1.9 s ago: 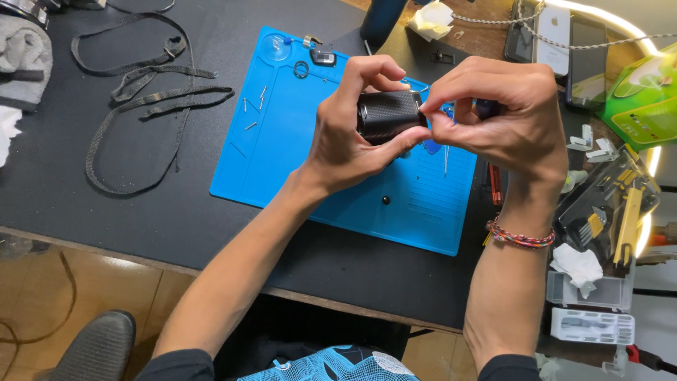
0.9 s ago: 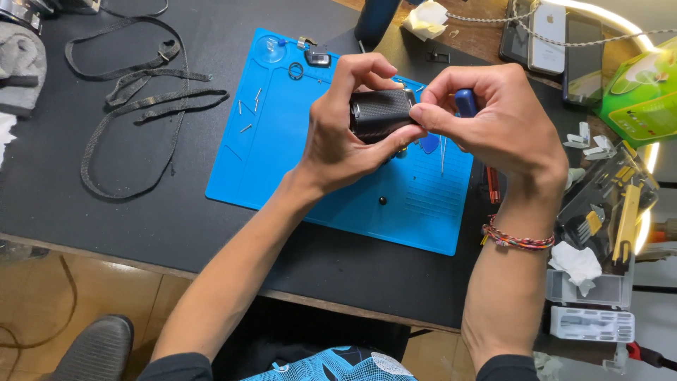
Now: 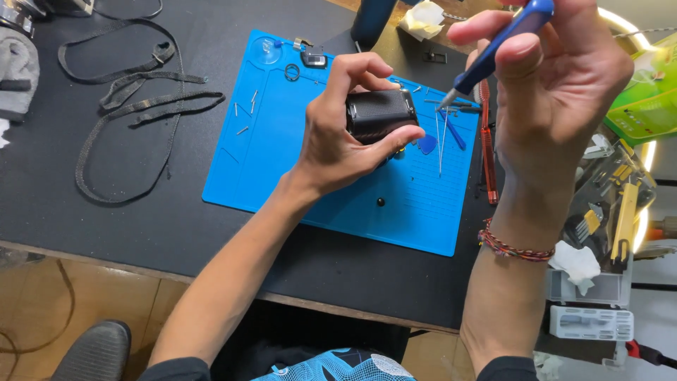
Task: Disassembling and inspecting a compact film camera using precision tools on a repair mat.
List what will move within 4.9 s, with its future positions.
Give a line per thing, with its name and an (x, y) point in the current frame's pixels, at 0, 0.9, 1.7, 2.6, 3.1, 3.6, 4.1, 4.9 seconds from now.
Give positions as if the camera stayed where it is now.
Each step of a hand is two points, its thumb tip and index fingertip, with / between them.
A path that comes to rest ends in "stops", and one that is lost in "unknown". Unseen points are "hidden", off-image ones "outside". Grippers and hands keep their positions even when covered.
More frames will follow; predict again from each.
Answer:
blue-handled screwdriver: (495, 53) (450, 53) (444, 55) (434, 55) (450, 61) (449, 69) (447, 68) (441, 56)
right hand: (517, 44)/(500, 0) (454, 36)/(439, 45) (440, 36)/(437, 47) (403, 52)/(426, 25) (442, 79)/(445, 55) (433, 92)/(443, 89) (421, 92)/(456, 88) (469, 81)/(428, 52)

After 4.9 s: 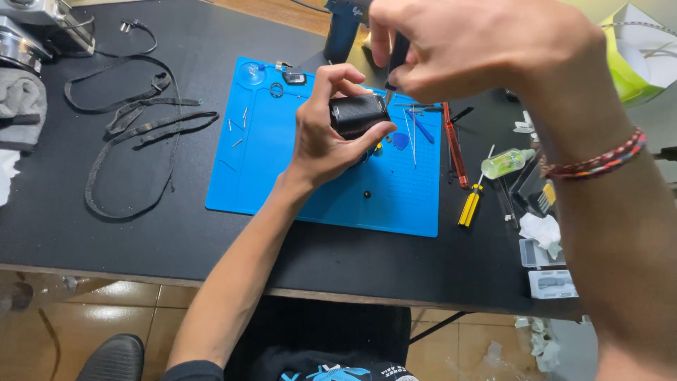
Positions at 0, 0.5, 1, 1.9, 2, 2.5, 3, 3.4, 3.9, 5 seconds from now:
black compact film camera: (359, 114) (358, 113) (359, 112) (356, 112) (357, 111) (357, 112) (356, 112) (354, 110) (355, 104) (317, 99)
blue-handled screwdriver: (398, 57) (397, 58) (394, 55) (397, 55) (395, 55) (401, 56) (396, 123) (396, 123) (341, 193) (380, 88)
left hand: (395, 129)/(360, 81) (396, 126)/(359, 80) (394, 125)/(358, 77) (395, 127)/(356, 79) (395, 125)/(357, 76) (394, 125)/(357, 78) (393, 126)/(356, 80) (392, 121)/(354, 79) (385, 117)/(356, 78) (353, 105)/(318, 66)
right hand: (420, 72)/(388, 56) (400, 71)/(381, 53) (405, 73)/(382, 74) (385, 75)/(387, 47) (400, 63)/(378, 71) (395, 75)/(381, 80) (381, 76)/(390, 71) (390, 150)/(400, 140) (354, 200)/(340, 186) (368, 104)/(361, 83)

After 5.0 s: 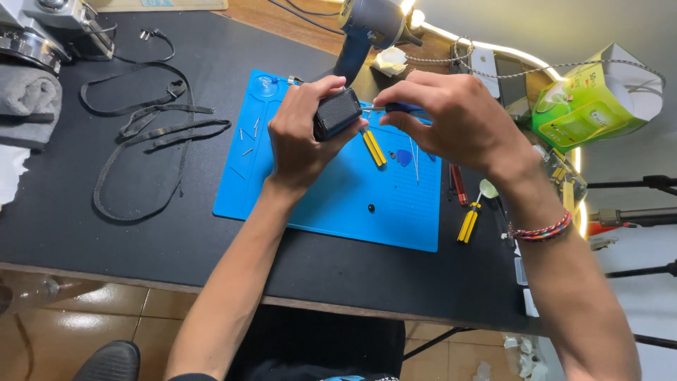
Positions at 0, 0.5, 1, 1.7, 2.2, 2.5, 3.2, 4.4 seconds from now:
black compact film camera: (335, 114) (321, 110) (308, 106) (307, 106) (281, 103) (292, 105) (294, 103) (298, 106)
blue-handled screwdriver: (400, 108) (395, 118) (378, 120) (376, 122) (368, 126) (382, 129) stops
left hand: (368, 121)/(339, 84) (350, 103)/(325, 89) (336, 97)/(318, 93) (337, 96)/(317, 93) (327, 101)/(324, 98) (338, 109)/(335, 106) (342, 109)/(335, 104) (343, 106)/(341, 117)
right hand: (384, 122)/(379, 102) (381, 122)/(376, 106) (362, 123)/(360, 105) (363, 126)/(358, 106) (355, 128)/(351, 113) (360, 122)/(358, 127) (359, 126)/(368, 124) (362, 129)/(375, 129)

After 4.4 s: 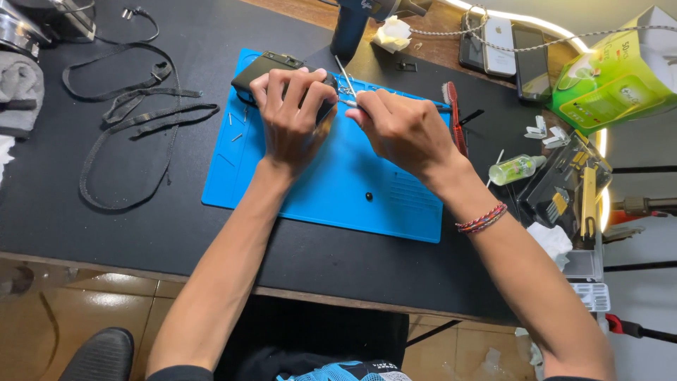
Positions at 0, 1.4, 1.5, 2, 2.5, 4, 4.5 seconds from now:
right hand: (352, 112)/(368, 111) (341, 121)/(362, 103) (353, 109)/(363, 114) (353, 114)/(361, 108) (356, 113)/(364, 96) (355, 112)/(364, 114) (357, 108)/(359, 108)

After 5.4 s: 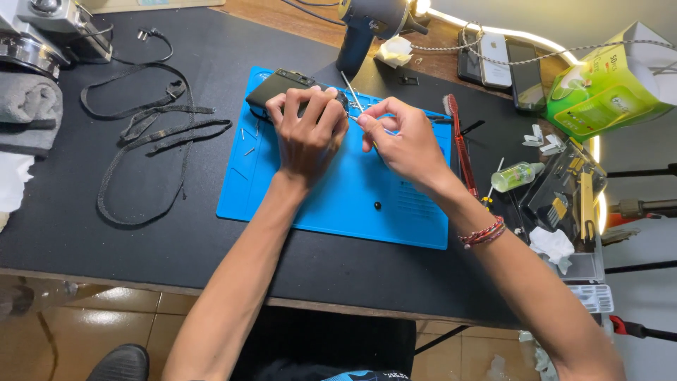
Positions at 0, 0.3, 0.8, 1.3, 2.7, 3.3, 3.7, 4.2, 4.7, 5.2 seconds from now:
blue-handled screwdriver: (381, 128) (368, 126) (383, 135) (381, 130) (371, 130) (380, 135) (380, 135) (388, 141) (381, 132) (385, 139)
left hand: (335, 99)/(338, 119) (338, 103)/(340, 123) (337, 102)/(341, 120) (336, 104)/(341, 120) (345, 109)/(345, 123) (347, 107)/(345, 124) stops
right hand: (363, 118)/(361, 124) (374, 123)/(372, 125) (359, 128)/(368, 123) (360, 127)/(373, 120) (372, 132)/(372, 131) (363, 132)/(364, 129) (370, 135)/(371, 131) (367, 140)/(374, 130) (367, 126)/(364, 134) (364, 129)/(367, 129)

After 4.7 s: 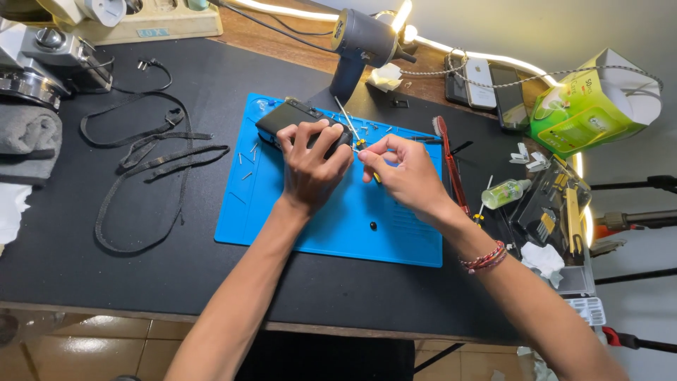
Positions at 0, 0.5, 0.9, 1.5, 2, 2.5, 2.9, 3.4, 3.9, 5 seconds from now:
black compact film camera: (301, 129) (302, 131) (318, 134) (351, 146) (378, 142) (377, 157) (377, 167) (371, 176) (372, 179) (371, 173)
blue-handled screwdriver: (377, 160) (381, 167) (391, 148) (409, 164) (437, 171) (433, 181) (431, 184) (428, 178) (425, 177) (425, 165)
left hand: (347, 137)/(346, 152) (348, 139)/(345, 154) (351, 136)/(326, 166) (341, 131)/(298, 150) (355, 140)/(348, 103) (384, 171)/(374, 135) (389, 173)/(380, 141) (379, 160)/(373, 144) (366, 143)/(371, 146) (361, 133)/(360, 134)
right hand: (363, 155)/(360, 162) (361, 158)/(363, 158) (389, 136)/(379, 147) (369, 167)/(404, 159) (400, 157)/(430, 167) (390, 168)/(427, 177) (393, 172)/(423, 185) (393, 175)/(423, 174) (388, 171)/(413, 170) (400, 164)/(412, 164)

